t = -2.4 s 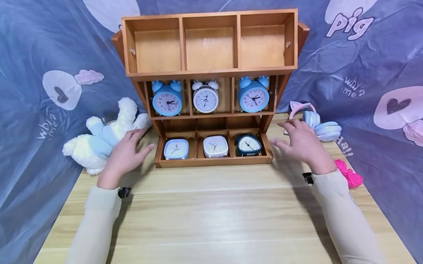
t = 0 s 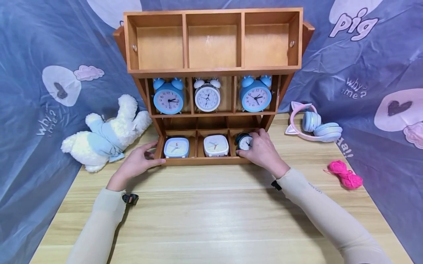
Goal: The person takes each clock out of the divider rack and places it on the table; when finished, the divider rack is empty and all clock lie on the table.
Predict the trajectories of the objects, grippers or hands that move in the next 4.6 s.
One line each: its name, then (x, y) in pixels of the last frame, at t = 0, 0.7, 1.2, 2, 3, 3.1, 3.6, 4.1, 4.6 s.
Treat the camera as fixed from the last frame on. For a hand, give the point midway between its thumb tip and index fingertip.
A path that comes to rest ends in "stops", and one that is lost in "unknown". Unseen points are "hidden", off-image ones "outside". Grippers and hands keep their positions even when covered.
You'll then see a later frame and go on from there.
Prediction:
dark green alarm clock: (248, 144) (248, 143) (249, 141) (256, 138) (281, 143) (284, 142) (289, 143) (286, 145) (286, 144)
right hand: (250, 145) (250, 145) (251, 143) (258, 138) (283, 142) (286, 140) (292, 141) (289, 143) (288, 142)

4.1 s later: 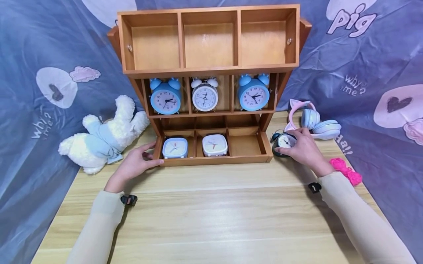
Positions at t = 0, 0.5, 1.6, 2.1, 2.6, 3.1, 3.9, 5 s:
right hand: (288, 141) (287, 140) (282, 136) (249, 143) (224, 140) (217, 140) (211, 141) (209, 142)

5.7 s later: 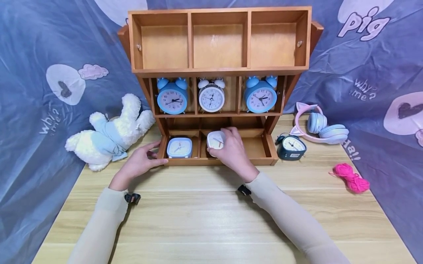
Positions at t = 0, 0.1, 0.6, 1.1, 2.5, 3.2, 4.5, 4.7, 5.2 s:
white square clock: (218, 142) (220, 142) (227, 142) (238, 145) (281, 148) (308, 147) (322, 152) stops
right hand: (219, 140) (220, 140) (228, 140) (240, 142) (285, 145) (311, 143) (327, 147) stops

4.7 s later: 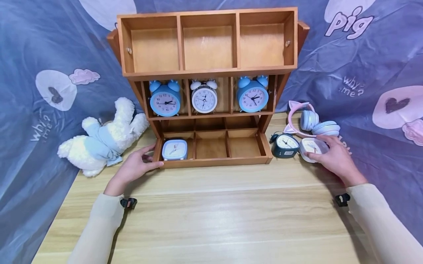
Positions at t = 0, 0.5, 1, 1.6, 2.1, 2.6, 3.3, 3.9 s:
right hand: (318, 145) (318, 145) (319, 144) (319, 140) (306, 142) (287, 147) (253, 156) (216, 156)

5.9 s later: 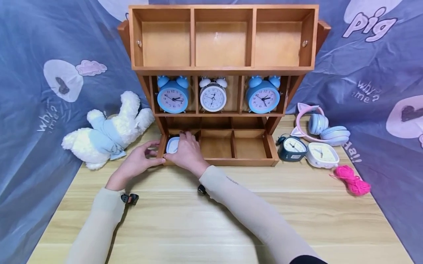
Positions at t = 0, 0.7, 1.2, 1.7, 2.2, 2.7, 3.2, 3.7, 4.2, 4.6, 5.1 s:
light blue square clock: (178, 147) (178, 147) (178, 145) (176, 143) (175, 141) (175, 143) (175, 147) (173, 156) (172, 166) (174, 173) (174, 177)
right hand: (176, 144) (175, 145) (174, 146) (173, 142) (172, 141) (172, 142) (172, 147) (169, 157) (168, 167) (171, 173) (171, 177)

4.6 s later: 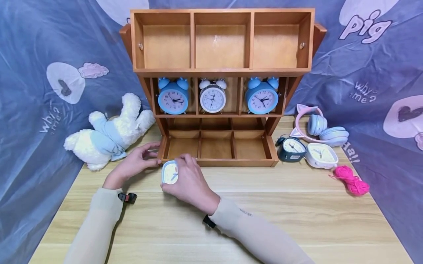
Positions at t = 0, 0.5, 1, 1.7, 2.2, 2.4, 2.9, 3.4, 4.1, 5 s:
right hand: (171, 173) (171, 177) (172, 179) (172, 179) (172, 177) (173, 175) (180, 165) (200, 152) (251, 121) (274, 102)

